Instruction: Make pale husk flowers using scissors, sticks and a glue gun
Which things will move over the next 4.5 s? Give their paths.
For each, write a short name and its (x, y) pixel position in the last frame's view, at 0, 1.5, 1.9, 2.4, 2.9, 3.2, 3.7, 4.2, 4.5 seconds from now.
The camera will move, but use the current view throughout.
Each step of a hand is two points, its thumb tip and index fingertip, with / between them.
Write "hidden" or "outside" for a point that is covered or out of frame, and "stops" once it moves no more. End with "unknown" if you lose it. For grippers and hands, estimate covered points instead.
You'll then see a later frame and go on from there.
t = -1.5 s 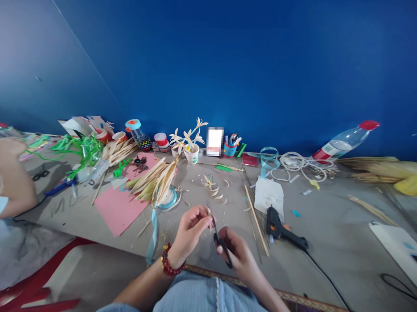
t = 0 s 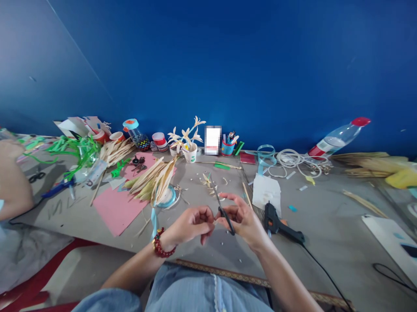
black-handled scissors: (223, 213) (221, 229) (219, 233) (216, 233) (212, 232) (210, 229) (215, 229) (221, 227) (224, 214)
small pale husk petal: (214, 219) (208, 211) (208, 217) (206, 218) (200, 218) (190, 219) (201, 216) (204, 220) (212, 224)
left hand: (216, 226)/(211, 225) (209, 208)/(208, 219) (209, 214)/(207, 223) (207, 212)/(204, 223) (201, 213)/(199, 225) (194, 214)/(191, 223) (202, 213)/(199, 221) (204, 217)/(204, 224) (205, 228)/(206, 233)
right hand: (217, 218)/(221, 197) (217, 233)/(217, 223) (215, 240)/(215, 231) (212, 238)/(213, 230) (209, 237)/(209, 232) (206, 237)/(209, 232) (214, 237)/(212, 229) (216, 233)/(216, 221) (215, 222)/(219, 208)

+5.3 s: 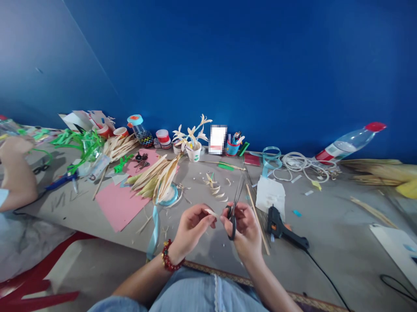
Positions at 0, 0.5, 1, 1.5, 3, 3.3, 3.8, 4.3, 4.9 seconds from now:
black-handled scissors: (233, 211) (231, 213) (221, 229) (222, 230) (225, 232) (224, 230) (224, 234) (227, 216) (237, 208)
small pale husk petal: (210, 212) (209, 211) (206, 204) (208, 205) (207, 204) (207, 206) (211, 219) (217, 229) (219, 215)
left hand: (214, 214)/(216, 220) (215, 212)/(215, 222) (209, 204)/(213, 209) (210, 204)/(213, 208) (209, 206)/(209, 213) (208, 206)/(210, 214) (212, 216)/(211, 224) (213, 229)/(215, 237) (213, 213)/(213, 221)
right hand: (222, 216)/(229, 207) (222, 216)/(228, 208) (217, 239)/(218, 229) (219, 239)/(218, 229) (220, 240)/(222, 233) (221, 239)/(222, 232) (221, 246)/(221, 235) (220, 224)/(224, 210) (226, 212)/(232, 204)

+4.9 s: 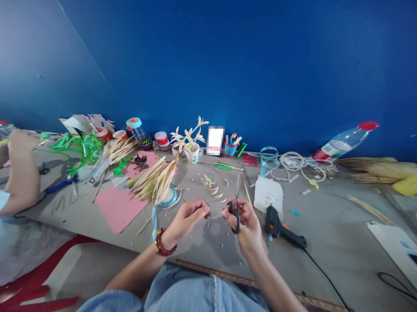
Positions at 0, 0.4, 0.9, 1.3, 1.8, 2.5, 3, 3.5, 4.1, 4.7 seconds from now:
black-handled scissors: (235, 208) (234, 210) (225, 230) (225, 231) (224, 231) (225, 231) (218, 231) (200, 220) (204, 226) (204, 226)
small pale husk petal: (217, 215) (219, 210) (213, 205) (212, 206) (212, 208) (211, 209) (202, 207) (187, 206) (212, 218) (228, 219)
left hand: (211, 213)/(211, 221) (218, 208)/(217, 212) (212, 203)/(213, 207) (212, 206)/(214, 210) (212, 205)/(215, 209) (211, 205)/(216, 210) (202, 206)/(204, 211) (186, 205)/(186, 210) (210, 217)/(210, 224) (224, 222)/(222, 229)
right hand: (224, 212)/(229, 203) (222, 212)/(230, 205) (223, 240)/(221, 231) (222, 239)/(220, 231) (221, 240)/(221, 231) (221, 242)/(223, 232) (212, 237)/(216, 230) (203, 226)/(205, 220) (219, 218)/(214, 221) (232, 218)/(232, 226)

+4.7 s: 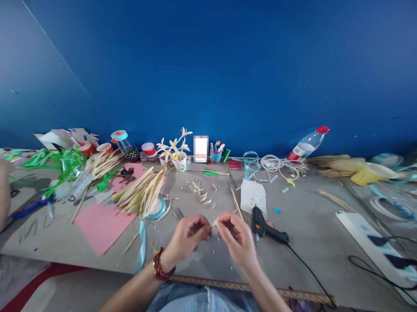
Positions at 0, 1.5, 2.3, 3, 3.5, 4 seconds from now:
small pale husk petal: (214, 223) (206, 213) (213, 216) (210, 219) (206, 221) (213, 223)
long wooden stick: (238, 208) (238, 208) (210, 220) (210, 225) (237, 213) (210, 228)
left hand: (210, 226)/(209, 234) (202, 217)/(201, 224) (204, 219)/(205, 228) (206, 227)/(206, 235) (202, 223)/(199, 231) (206, 230)/(208, 235)
right hand: (218, 222)/(218, 229) (244, 211)/(245, 214) (210, 221)/(212, 234) (209, 221)/(217, 247) (234, 213)/(238, 240) (209, 228)/(217, 253)

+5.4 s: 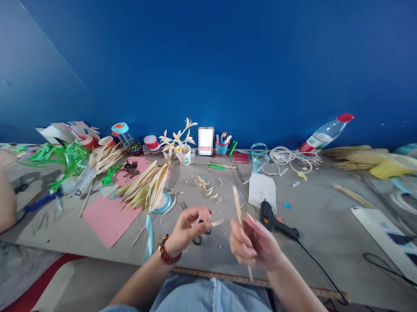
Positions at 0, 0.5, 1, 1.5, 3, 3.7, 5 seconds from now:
small pale husk petal: (217, 223) (220, 220) (212, 216) (221, 219) (212, 216) (201, 202) (218, 205)
long wooden stick: (243, 231) (221, 231) (263, 245) (219, 229) (254, 217) (237, 198) (240, 204)
left hand: (213, 224)/(208, 227) (216, 228)/(214, 231) (208, 221)/(203, 224) (215, 225)/(212, 228) (207, 221)/(203, 224) (205, 205)/(205, 207) (219, 209)/(220, 203)
right hand: (243, 219)/(244, 248) (218, 225)/(229, 248) (252, 227)/(258, 259) (215, 225)/(225, 247) (251, 209)/(246, 219) (240, 194)/(235, 186) (239, 207)/(234, 202)

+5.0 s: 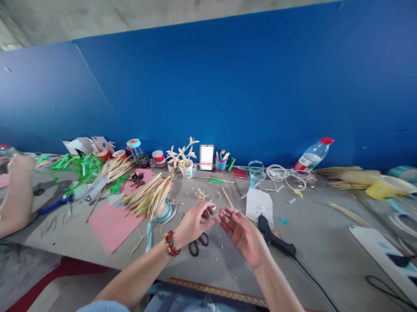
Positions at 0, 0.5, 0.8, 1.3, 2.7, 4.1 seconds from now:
left hand: (214, 216)/(216, 211) (193, 234)/(189, 242) (168, 228)/(173, 227) (165, 212)/(170, 213) (183, 201)/(182, 204) (209, 228)/(210, 230)
right hand: (232, 214)/(228, 209) (221, 243)/(224, 252) (219, 248)/(219, 254) (217, 246)/(213, 247) (216, 238)/(214, 244) (211, 239)/(209, 245)

